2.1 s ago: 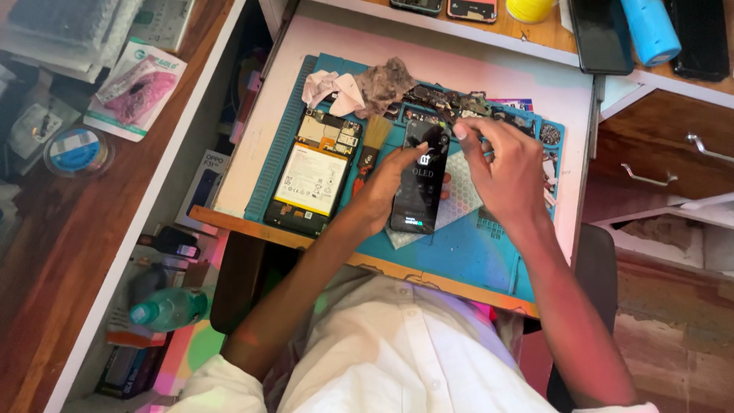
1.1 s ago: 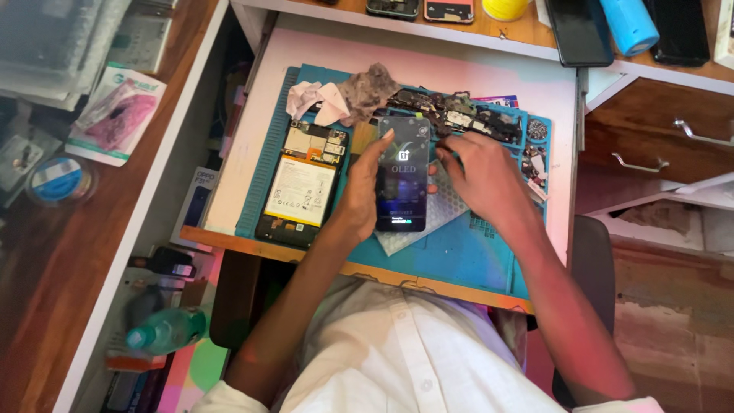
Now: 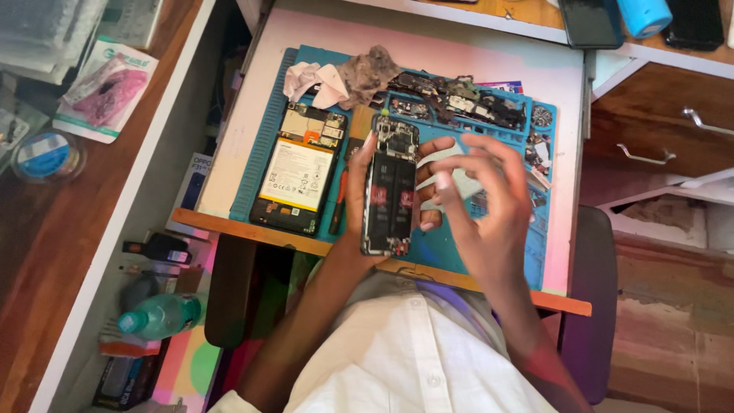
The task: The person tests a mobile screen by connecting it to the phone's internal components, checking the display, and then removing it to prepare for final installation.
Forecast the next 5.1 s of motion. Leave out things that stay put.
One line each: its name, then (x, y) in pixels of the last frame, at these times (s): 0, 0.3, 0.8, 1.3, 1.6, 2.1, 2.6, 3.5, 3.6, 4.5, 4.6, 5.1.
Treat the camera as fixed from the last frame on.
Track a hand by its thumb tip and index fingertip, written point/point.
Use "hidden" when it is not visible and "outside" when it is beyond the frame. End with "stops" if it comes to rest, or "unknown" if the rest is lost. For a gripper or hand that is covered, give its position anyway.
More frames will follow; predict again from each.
smartphone with OLED-labelled screen film: (390, 187) (395, 205) (394, 202) (398, 203) (389, 195) (420, 186) (414, 176) (412, 182) (414, 183) (404, 190) stops
left hand: (365, 137)/(444, 145) (372, 145)/(440, 161) (372, 139)/(445, 151) (378, 141)/(439, 159) (367, 136)/(419, 164) (374, 137)/(408, 138) (375, 147)/(430, 141) (380, 151)/(427, 147) (383, 151)/(430, 149) (371, 163)/(422, 162) stops
right hand: (441, 177)/(449, 160) (416, 184)/(424, 173) (412, 181)/(418, 169) (416, 186)/(423, 175) (414, 203)/(421, 177) (443, 204)/(435, 183) (439, 195)/(423, 180) (430, 198)/(420, 183) (438, 201)/(424, 189) (456, 215)/(464, 206) (445, 224)/(456, 215) (435, 240)/(445, 235)

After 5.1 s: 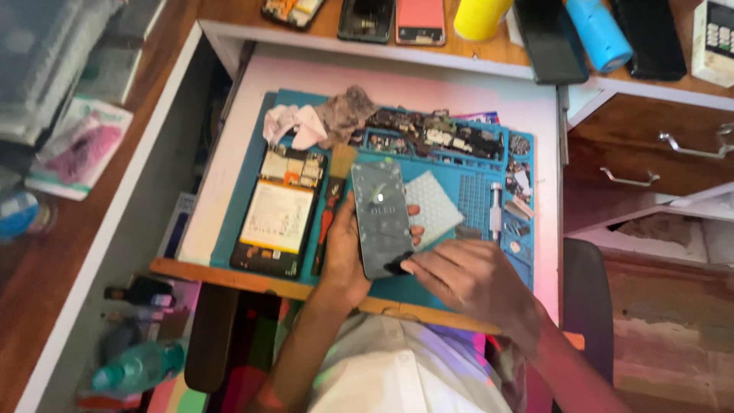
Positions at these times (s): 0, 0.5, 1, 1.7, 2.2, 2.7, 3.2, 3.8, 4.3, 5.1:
right hand: (411, 272)/(421, 266) (385, 299)/(397, 291) (384, 320)/(395, 298) (381, 335)/(381, 314) (383, 333)/(387, 317) (382, 335)/(385, 320) (373, 345)/(384, 312) (376, 345)/(376, 313) (378, 331)/(371, 308) (374, 344)/(382, 322)

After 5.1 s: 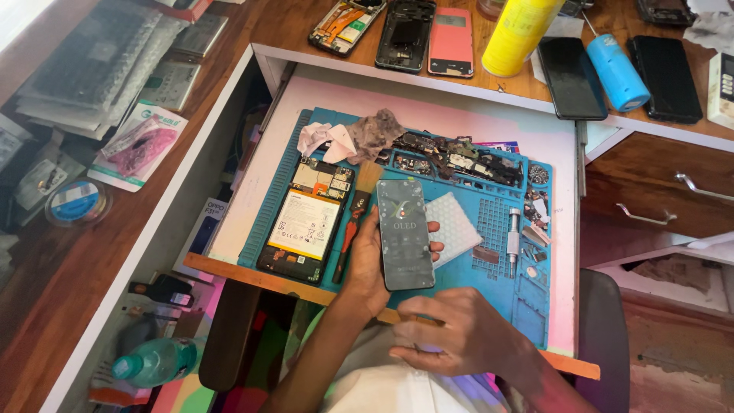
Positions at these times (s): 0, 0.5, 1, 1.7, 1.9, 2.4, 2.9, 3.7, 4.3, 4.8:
right hand: (395, 354)/(404, 332) (397, 348)/(400, 325) (393, 338)/(395, 318) (391, 343)/(403, 326) (391, 340)/(407, 329) (393, 343)/(405, 330) (390, 344)/(405, 329) (400, 296)/(410, 244) (402, 286)/(417, 237) (423, 274)/(429, 248)

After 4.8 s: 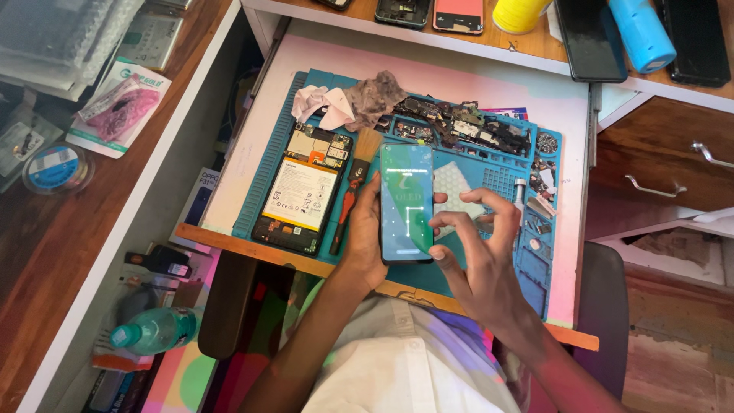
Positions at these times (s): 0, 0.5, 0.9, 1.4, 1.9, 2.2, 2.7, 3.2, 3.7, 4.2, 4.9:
left hand: (375, 172)/(425, 173) (374, 172)/(422, 169) (375, 172)/(422, 171) (375, 173)/(421, 173) (371, 173)/(424, 177) (369, 172)/(422, 176) (359, 170)/(411, 164) (364, 168)/(425, 169) (360, 167)/(423, 165) (366, 168)/(433, 171) (362, 167)/(425, 159)
right hand: (430, 251)/(435, 225) (428, 252)/(432, 224) (419, 251)/(428, 202) (423, 254)/(430, 198) (414, 259)/(423, 199) (412, 259)/(424, 193) (432, 261)/(440, 215) (421, 270)/(423, 213) (431, 260)/(435, 214) (426, 265)/(431, 205) (433, 263)/(429, 218)

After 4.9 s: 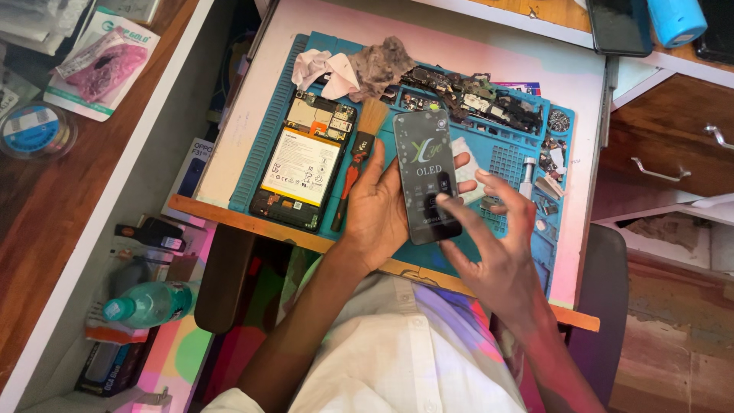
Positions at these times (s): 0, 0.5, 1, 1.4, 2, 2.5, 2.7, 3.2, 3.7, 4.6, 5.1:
right hand: (444, 244)/(444, 198) (444, 244)/(445, 195) (441, 246)/(437, 196) (438, 250)/(440, 194) (440, 250)/(442, 198) (442, 247)/(455, 192) (442, 247)/(457, 189) (442, 248)/(460, 188) (440, 249)/(456, 187) (431, 252)/(443, 198) (424, 258)/(438, 201)

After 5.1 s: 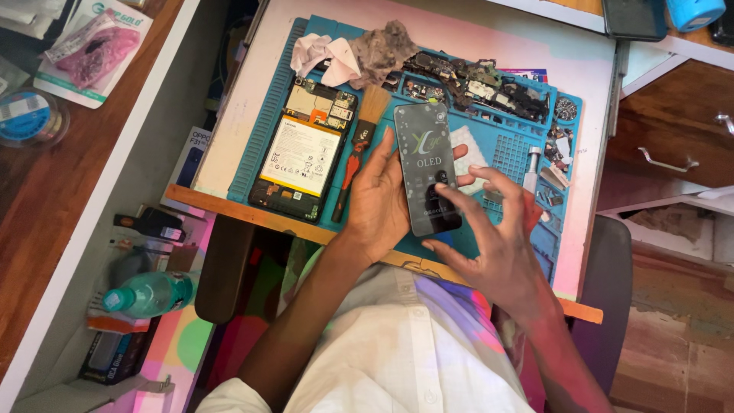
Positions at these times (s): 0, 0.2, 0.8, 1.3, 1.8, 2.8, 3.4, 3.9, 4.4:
right hand: (425, 251)/(439, 193) (426, 250)/(448, 188) (425, 250)/(447, 187) (426, 248)/(442, 191) (427, 246)/(445, 189) (430, 254)/(453, 181) (429, 252)/(446, 186) (441, 247)/(459, 179) (441, 244)/(460, 176)

